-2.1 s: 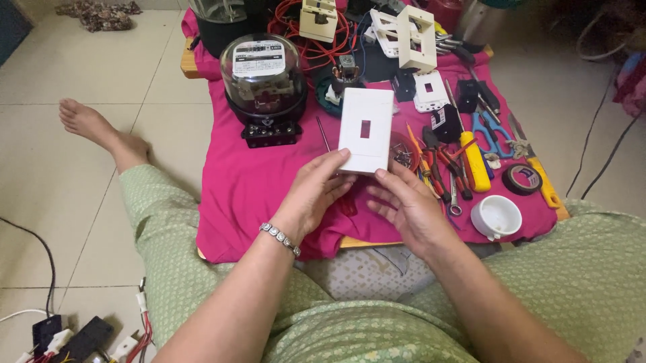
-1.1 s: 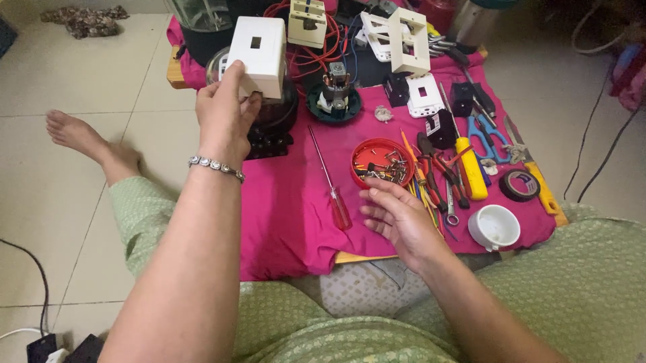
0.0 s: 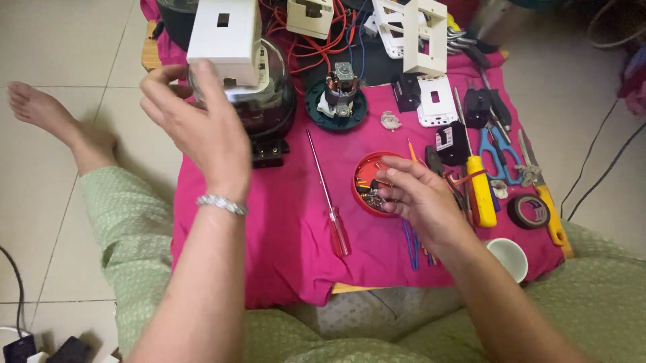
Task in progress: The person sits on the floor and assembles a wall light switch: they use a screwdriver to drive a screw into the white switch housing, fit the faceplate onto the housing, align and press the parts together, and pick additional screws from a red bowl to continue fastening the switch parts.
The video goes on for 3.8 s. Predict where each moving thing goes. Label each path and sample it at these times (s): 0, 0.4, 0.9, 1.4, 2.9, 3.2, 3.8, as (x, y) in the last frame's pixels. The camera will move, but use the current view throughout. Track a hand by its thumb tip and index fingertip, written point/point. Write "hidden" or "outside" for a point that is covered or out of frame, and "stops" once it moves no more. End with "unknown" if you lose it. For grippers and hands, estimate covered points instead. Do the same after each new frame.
cream open switch housing: (425, 36) (425, 36) (425, 33) (413, 48) (387, 131) (381, 128) (353, 152)
white outer cover frame: (389, 22) (389, 22) (389, 22) (389, 22) (405, 25) (497, 18) (462, 53)
white mounting plate with wide opening: (394, 39) (394, 39) (394, 39) (394, 39) (397, 18) (420, 17) (410, 22)
left hand: (199, 63)/(185, 69) (343, 151)/(331, 138) (348, 160)/(338, 150) (354, 153)/(347, 142) (363, 135)/(356, 117) (357, 135)/(352, 117) (327, 156)/(328, 147)
right hand: (394, 173)/(384, 161) (399, 131)/(396, 119) (402, 74)/(424, 43) (395, 98)/(404, 75) (411, 49)/(410, 21) (465, 20)/(459, 14) (458, 43)/(458, 43)

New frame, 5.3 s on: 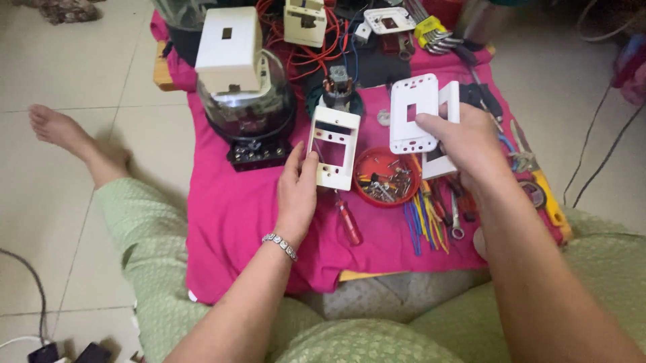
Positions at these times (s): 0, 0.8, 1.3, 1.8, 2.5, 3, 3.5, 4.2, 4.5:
cream open switch housing: (333, 148) (300, 170) (315, 165) (318, 168) (317, 170) (329, 178) (334, 175) stops
white faceplate with small slot: (414, 114) (329, 186) (299, 179) (297, 184) (299, 187) (308, 184) (314, 184) stops
white outer cover frame: (444, 131) (369, 198) (399, 114) (378, 143) stops
red bowl of screws: (387, 176) (387, 176) (387, 176) (379, 180) (382, 195) stops
left hand: (312, 155)/(303, 146) (291, 184)/(304, 178) (302, 179)/(293, 172) (309, 186)/(299, 178) (309, 190)/(298, 177) (303, 182)/(303, 178) (313, 186)/(307, 177) stops
right hand: (412, 122)/(427, 121) (333, 194)/(344, 184) (409, 144)/(401, 127) (410, 181)/(409, 168) (416, 192)/(406, 168) (421, 191)/(402, 189) (419, 199)/(396, 195) (431, 193)/(410, 189) (430, 195)/(407, 193)

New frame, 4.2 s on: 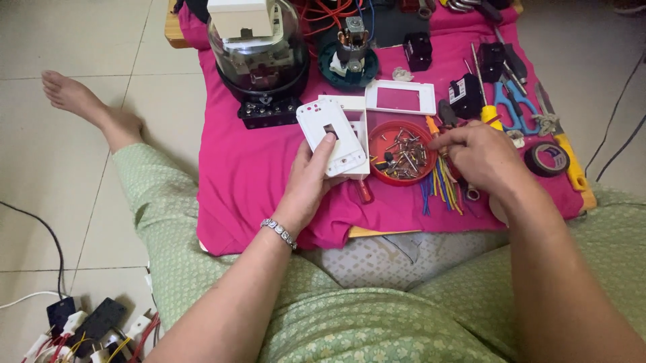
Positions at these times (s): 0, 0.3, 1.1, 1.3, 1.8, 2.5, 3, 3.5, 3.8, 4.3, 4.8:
cream open switch housing: (352, 126) (353, 125) (353, 125) (352, 126) (353, 127) (348, 120) (334, 139) stops
white faceplate with small slot: (331, 136) (332, 136) (332, 137) (331, 138) (331, 137) (333, 137) (337, 138) stops
left hand: (333, 131)/(322, 131) (333, 132)/(324, 130) (333, 132)/(325, 133) (332, 134)/(325, 134) (332, 134)/(326, 133) (341, 146)/(319, 134) (327, 139)/(319, 126) (331, 142)/(322, 126) stops
right hand: (455, 151)/(431, 148) (454, 152)/(428, 151) (445, 153)/(417, 146) (448, 151)/(419, 148) (428, 152)/(419, 142) (351, 146)/(360, 138) (354, 145)/(363, 136) (362, 146)/(370, 133) (358, 147)/(367, 134) stops

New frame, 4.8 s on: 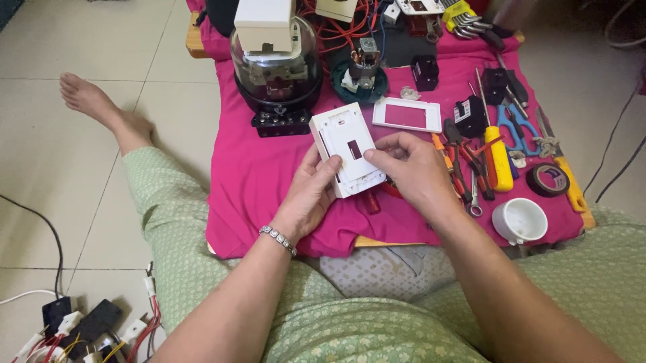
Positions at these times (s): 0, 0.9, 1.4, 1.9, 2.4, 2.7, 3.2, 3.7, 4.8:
right hand: (367, 159)/(377, 151) (366, 159)/(376, 151) (364, 159)/(374, 151) (359, 159)/(369, 134) (361, 159)/(368, 131) (362, 159)/(369, 131) (362, 158)/(368, 132) (362, 159)/(369, 133) (358, 161)/(363, 135)

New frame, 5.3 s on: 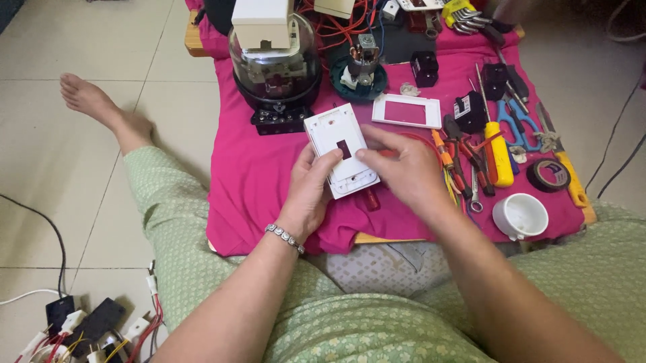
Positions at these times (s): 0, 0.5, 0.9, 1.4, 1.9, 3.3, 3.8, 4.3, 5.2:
cream open switch housing: (341, 152) (346, 156) (350, 158) (349, 158) (332, 152) (356, 129) stops
white faceplate with small slot: (342, 150) (347, 154) (350, 156) (350, 157) (341, 151) (364, 140) stops
small metal screw: hidden hidden hidden (399, 138) (368, 121) (377, 135) stops
left hand: (342, 151)/(332, 140) (345, 153)/(340, 140) (347, 155)/(343, 142) (347, 157)/(343, 144) (341, 149)/(328, 136) (354, 161)/(348, 114) (355, 163)/(348, 114) (348, 168)/(349, 119) (352, 168)/(349, 119)
right hand: (358, 157)/(362, 131) (412, 156)/(406, 151) (401, 157)/(397, 155) (404, 140)/(404, 132) (380, 127)/(377, 119) (382, 137)/(382, 136) (387, 144)/(388, 139) (383, 141)/(379, 149) (386, 138)/(375, 151)

